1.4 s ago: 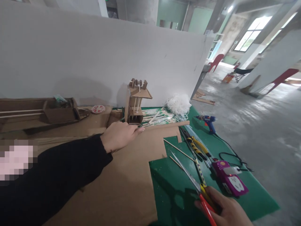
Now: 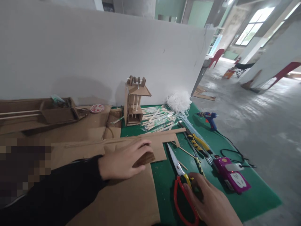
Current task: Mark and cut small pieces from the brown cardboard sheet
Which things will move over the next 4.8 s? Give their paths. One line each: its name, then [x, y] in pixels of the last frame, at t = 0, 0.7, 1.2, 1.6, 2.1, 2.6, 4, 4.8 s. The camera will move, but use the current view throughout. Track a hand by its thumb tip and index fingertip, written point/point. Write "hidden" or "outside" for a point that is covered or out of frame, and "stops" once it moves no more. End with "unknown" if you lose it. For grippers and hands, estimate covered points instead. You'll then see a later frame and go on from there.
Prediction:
red and yellow scissors: [182, 177] [176, 181] stops
small cardboard piece: [145, 158] [155, 153] stops
left hand: [144, 165]/[154, 153] [150, 163]/[152, 162] [151, 162]/[155, 161] [152, 162]/[149, 163] [153, 161]/[149, 165] [152, 161]/[149, 165] [147, 157]/[156, 156] [150, 158]/[156, 156]
right hand: [186, 184]/[186, 178] [165, 162]/[160, 153] [166, 159]/[161, 153] [167, 159]/[162, 153] [168, 159]/[166, 158] stops

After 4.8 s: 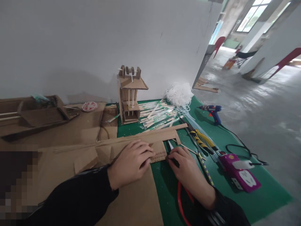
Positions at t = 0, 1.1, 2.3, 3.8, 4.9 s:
yellow patterned pencil: [206, 171] [206, 171] [206, 171] [206, 171] [221, 200]
left hand: [150, 160]/[156, 157] [149, 149]/[151, 144] [150, 151]/[153, 149] [151, 155]/[154, 149] [150, 156]/[155, 151]
right hand: [170, 158]/[168, 161] [166, 160]/[164, 142] [168, 158]/[168, 161] [167, 158]/[168, 163] [211, 168]/[203, 160]

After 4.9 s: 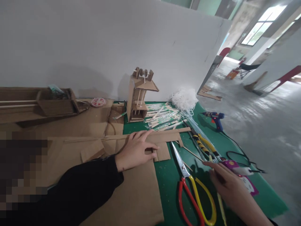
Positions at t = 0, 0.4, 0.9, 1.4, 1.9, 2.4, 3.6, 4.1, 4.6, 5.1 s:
yellow patterned pencil: [220, 201] [213, 153] [181, 151] [178, 153] [177, 153] [177, 152] [178, 152] [180, 155] [179, 152] [184, 150]
small cardboard piece: [161, 151] [160, 151] [154, 151] [152, 152] [152, 152] [152, 151] [154, 155] [154, 156] [155, 156] [157, 153]
left hand: [155, 154]/[159, 150] [156, 155]/[158, 149] [157, 154]/[157, 149] [155, 153]/[157, 148] [155, 153]/[157, 148] [152, 149]/[157, 148] [148, 146]/[154, 147] stops
right hand: [212, 171]/[205, 162] [184, 148]/[188, 152] [158, 146]/[158, 161] [153, 149]/[156, 159] [154, 148]/[156, 158] [154, 147]/[156, 158] [154, 145]/[158, 155] [153, 145]/[157, 154] [153, 144]/[157, 154] [161, 139]/[159, 150]

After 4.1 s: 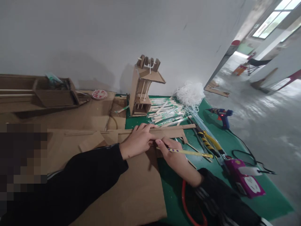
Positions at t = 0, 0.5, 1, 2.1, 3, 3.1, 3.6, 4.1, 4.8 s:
yellow patterned pencil: [187, 153] [185, 149] [191, 148] [213, 157] [201, 161] [201, 161] [175, 169] [205, 177] [210, 183]
small cardboard piece: [158, 152] [158, 152] [161, 149] [171, 145] [170, 147] [170, 147] [164, 146] [194, 152] [202, 160]
stack of small cardboard pieces: [92, 143] [92, 143] [92, 143] [92, 143] [92, 143] [92, 143] [92, 143] [103, 154] [115, 157]
left hand: [151, 142]/[159, 143] [151, 141]/[158, 143] [151, 140]/[160, 143] [148, 134]/[157, 133] [147, 134]/[155, 131] [147, 133]/[155, 131] [140, 124]/[143, 120] [96, 169]/[111, 136] [110, 170]/[120, 139]
right hand: [157, 141]/[161, 150] [157, 141]/[160, 150] [166, 135]/[163, 147] [181, 130]/[174, 137] [174, 134]/[170, 138] [174, 134]/[171, 138] [161, 153]/[164, 138] [189, 153]/[193, 140] [198, 163]/[201, 151]

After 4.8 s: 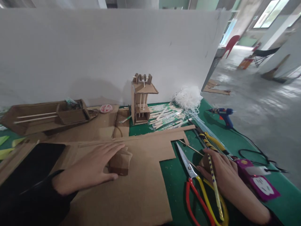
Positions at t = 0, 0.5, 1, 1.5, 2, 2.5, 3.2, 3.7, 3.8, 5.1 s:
yellow patterned pencil: [215, 186] [215, 190] [175, 186] [186, 184] [179, 187] [179, 188] [180, 190] [179, 192] [182, 191] [178, 194]
small cardboard piece: [205, 162] [202, 161] [157, 163] [168, 157] [166, 168] [160, 166] [162, 169] [164, 170] [166, 170] [167, 170]
stack of small cardboard pieces: [120, 163] [127, 164] [149, 165] [159, 164] [160, 168] [155, 164] [158, 168] [160, 168] [163, 170] [163, 168]
left hand: [117, 174]/[125, 147] [123, 173]/[131, 153] [156, 181]/[168, 149] [160, 166]/[166, 143] [158, 167]/[168, 147] [162, 164]/[168, 146] [171, 171]/[163, 145] [172, 171]/[162, 144] [170, 168]/[164, 146] [174, 181]/[164, 146]
right hand: [201, 165]/[203, 153] [201, 166]/[202, 152] [161, 171]/[155, 156] [162, 172]/[170, 148] [158, 189]/[162, 161] [158, 198]/[162, 153] [159, 192]/[158, 151] [162, 186]/[156, 155] stops

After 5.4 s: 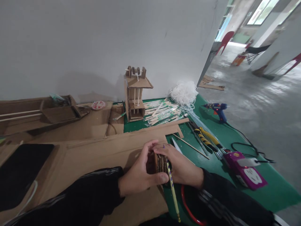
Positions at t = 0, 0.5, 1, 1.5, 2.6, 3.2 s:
yellow patterned pencil: [172, 187] [173, 189] [203, 197] [196, 197] [203, 182] [205, 181]
small cardboard piece: [162, 166] [162, 166] [171, 161] [165, 167] [157, 146] [158, 143]
stack of small cardboard pieces: [158, 164] [158, 165] [151, 160] [149, 163] [141, 147] [136, 155]
left hand: [168, 177]/[158, 142] [167, 176]/[159, 143] [153, 159]/[158, 140] [161, 169]/[160, 144] [152, 147]/[153, 136] [138, 140]/[139, 130]
right hand: [157, 175]/[152, 154] [158, 178]/[153, 153] [174, 195]/[167, 148] [172, 212]/[161, 150] [165, 149]/[168, 155] [167, 146]/[168, 151]

